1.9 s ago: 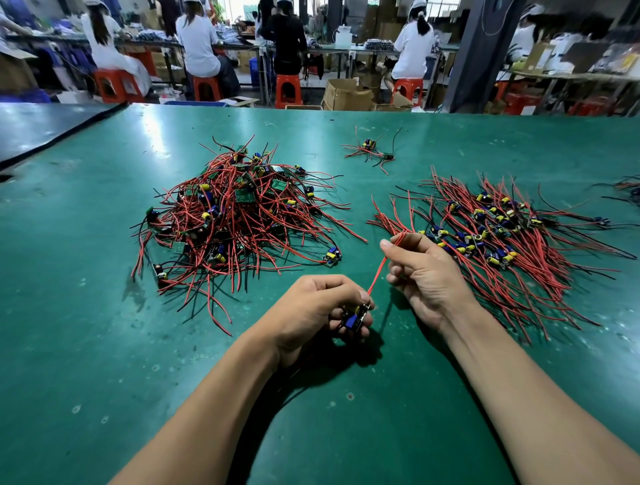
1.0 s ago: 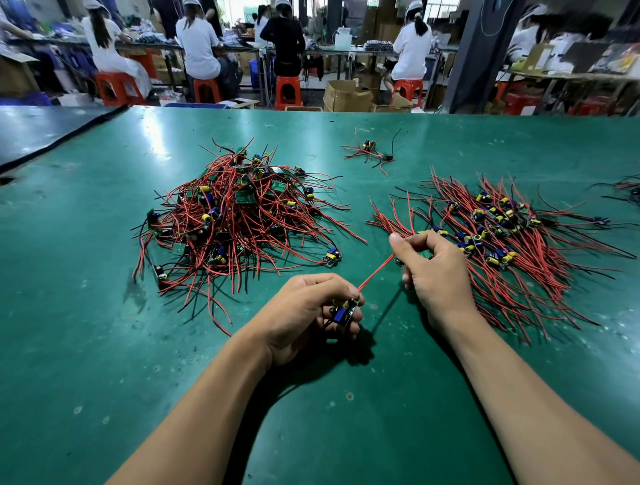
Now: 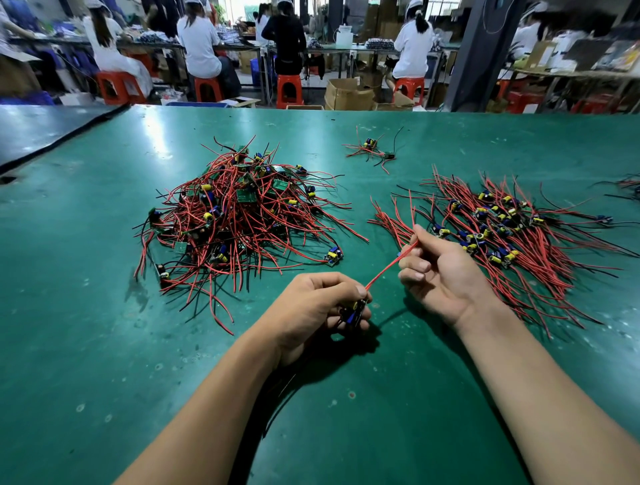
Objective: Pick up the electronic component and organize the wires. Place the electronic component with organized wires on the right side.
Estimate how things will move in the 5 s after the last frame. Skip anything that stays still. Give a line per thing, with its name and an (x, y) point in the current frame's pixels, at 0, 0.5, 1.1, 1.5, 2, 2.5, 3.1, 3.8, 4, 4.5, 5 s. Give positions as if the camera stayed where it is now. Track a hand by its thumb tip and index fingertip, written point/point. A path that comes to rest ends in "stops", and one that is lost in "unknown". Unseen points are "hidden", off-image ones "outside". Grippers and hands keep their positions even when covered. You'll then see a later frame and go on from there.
small circuit board with red and black wires: (352, 311) (353, 295) (378, 255) (406, 247) stops
small circuit board with red and black wires: (334, 256) (334, 256) (333, 257) (332, 257) (350, 273) (376, 255) (354, 265) (351, 275) (351, 284) (348, 296) (346, 298)
left hand: (364, 295)/(368, 301) (348, 263)/(363, 280) (342, 246)/(345, 241) (326, 275)/(326, 246) (342, 276)/(351, 265) (333, 266)/(331, 246) (362, 267)/(347, 263) (348, 284)/(348, 271) (353, 277)/(343, 277) (357, 285)/(366, 293) (352, 279)/(363, 286)
right hand: (412, 227)/(420, 243) (420, 210)/(394, 233) (363, 258)/(374, 248) (356, 276)/(358, 269) (373, 252)/(367, 259) (374, 247)/(378, 236) (357, 260)/(365, 255) (357, 262)/(358, 265) (354, 265)/(359, 266) (351, 280)/(358, 266) (350, 265)/(344, 267)

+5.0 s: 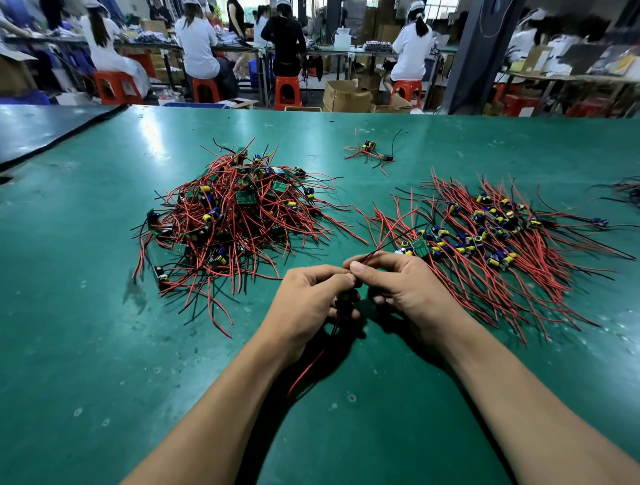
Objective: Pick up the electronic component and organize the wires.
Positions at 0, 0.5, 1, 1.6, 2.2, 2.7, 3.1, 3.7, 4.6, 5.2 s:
small circuit board with red and black wires: (347, 299) (349, 321) (354, 325) (343, 315) (349, 322) (351, 310) (344, 269) (354, 241) (367, 296) (354, 308)
left hand: (352, 281)/(364, 287) (365, 290)/(372, 301) (369, 297)/(375, 308) (360, 288)/(367, 299) (371, 296)/(375, 307) (364, 278)/(370, 295) (336, 264)/(340, 251) (346, 266)/(345, 242) (363, 282)/(367, 279) (361, 287)/(361, 293)
right hand: (350, 267)/(345, 269) (377, 247)/(380, 259) (403, 233)/(405, 245) (359, 263)/(353, 272) (409, 227)/(409, 238) (401, 222)/(377, 238) (378, 256)/(368, 259) (366, 237)/(367, 256) (351, 270)/(342, 272) (363, 261)/(353, 261)

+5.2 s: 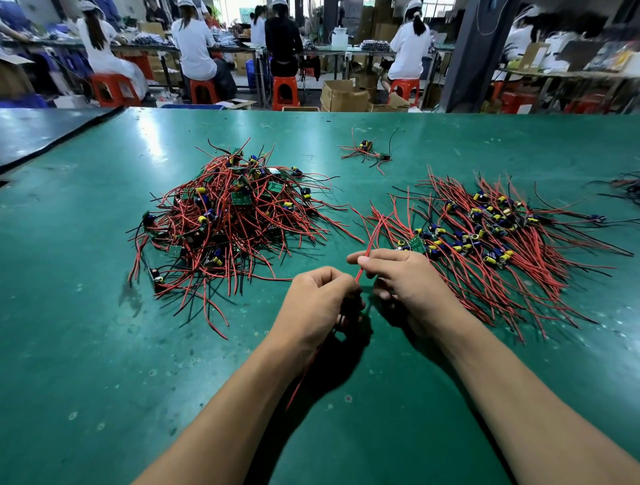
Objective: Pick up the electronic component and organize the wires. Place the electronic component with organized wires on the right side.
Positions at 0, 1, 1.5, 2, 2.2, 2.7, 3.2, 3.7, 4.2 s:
small circuit board with red and black wires: (350, 308) (349, 310) (355, 317) (353, 300) (348, 276) (399, 257) (397, 252) (400, 251) (412, 230)
left hand: (357, 287)/(357, 293) (357, 289)/(358, 295) (369, 297)/(367, 308) (348, 262)/(359, 278) (313, 239)/(346, 255) (314, 241)/(350, 254) (315, 241)/(360, 269) (316, 238)/(359, 269) (311, 234)/(354, 266)
right hand: (359, 261)/(348, 261) (376, 243)/(374, 245) (389, 240)/(381, 248) (401, 219)/(379, 240) (351, 250)/(358, 254) (382, 262)/(399, 236) (390, 255)/(398, 248) (378, 264)/(410, 234) (423, 239)/(425, 214)

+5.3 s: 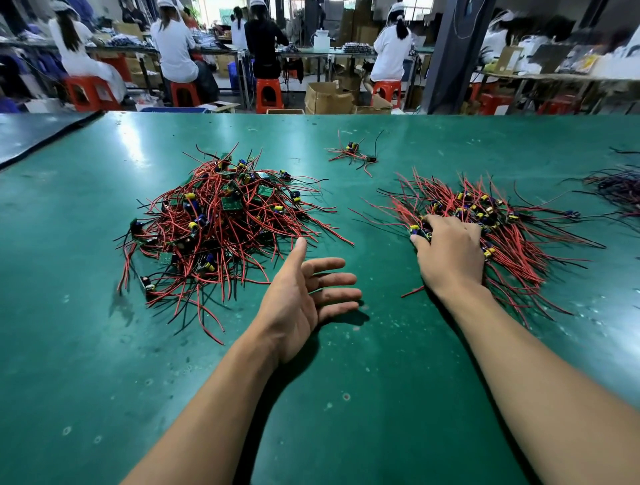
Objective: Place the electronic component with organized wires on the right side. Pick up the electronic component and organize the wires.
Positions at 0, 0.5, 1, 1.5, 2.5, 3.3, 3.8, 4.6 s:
small circuit board with red and black wires: hidden hidden hidden (265, 241) (302, 278) (350, 251) (356, 264) (349, 290)
left hand: (307, 237)/(347, 266) (305, 237)/(345, 264) (309, 245)/(335, 264) (287, 250)/(294, 251) (315, 275)/(304, 270) (353, 272)/(337, 272) (356, 283)/(351, 271) (349, 276)/(360, 282)
right hand: (417, 234)/(430, 219) (466, 214)/(477, 196) (419, 239)/(439, 216) (335, 240)/(346, 220) (335, 267)/(333, 306) (364, 241)/(351, 268) (357, 246)/(332, 265) (346, 262)/(359, 271)

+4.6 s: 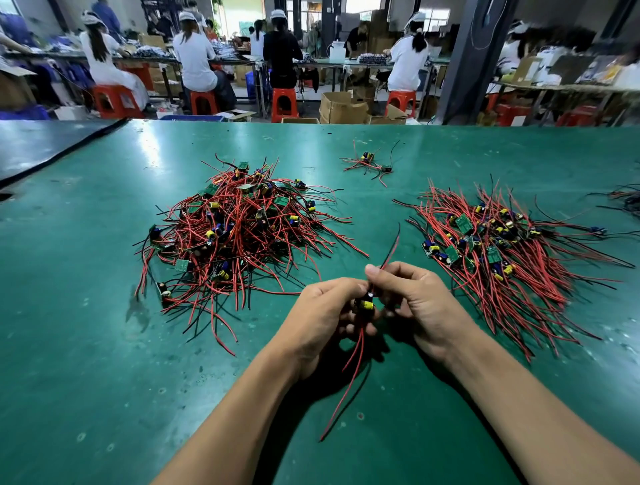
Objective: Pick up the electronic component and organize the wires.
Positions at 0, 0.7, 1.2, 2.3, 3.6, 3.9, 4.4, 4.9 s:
small circuit board with red and black wires: (365, 304) (365, 319) (365, 325) (364, 321) (363, 299) (362, 285) (356, 263) (366, 292)
left hand: (366, 289)/(377, 296) (371, 300)/(380, 310) (373, 303)/(377, 315) (377, 300)/(381, 315) (352, 265)/(375, 288) (359, 279)/(368, 274) (363, 270)/(363, 263) (365, 270)/(376, 291)
right hand: (363, 275)/(376, 285) (364, 279)/(352, 283) (364, 283)/(359, 291) (364, 274)/(352, 287) (423, 240)/(394, 263) (371, 281)/(370, 286) (380, 251)/(369, 280) (379, 273)/(387, 295)

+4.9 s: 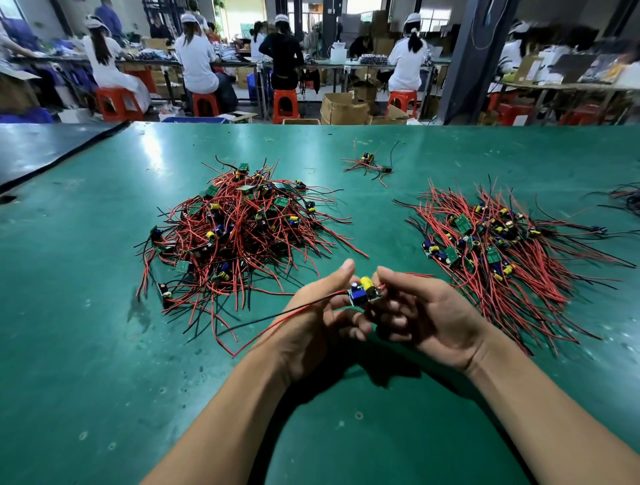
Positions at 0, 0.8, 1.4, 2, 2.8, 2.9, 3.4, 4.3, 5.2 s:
small circuit board with red and black wires: (363, 291) (378, 308) (362, 313) (362, 313) (362, 327) (357, 329) (359, 332) (357, 331) (363, 284)
left hand: (363, 269)/(373, 290) (370, 303)/(373, 295) (368, 289)/(375, 297) (368, 295)/(369, 304) (377, 310)/(375, 317) (372, 310)/(371, 316) (377, 313)/(371, 322) (382, 318)/(373, 326) (329, 254)/(367, 269)
right hand: (377, 272)/(384, 294) (369, 281)/(361, 278) (361, 280)/(356, 280) (363, 269)/(352, 283) (405, 248)/(402, 272) (402, 247)/(395, 267) (380, 261)/(368, 284) (414, 242)/(416, 275) (353, 289)/(358, 270)

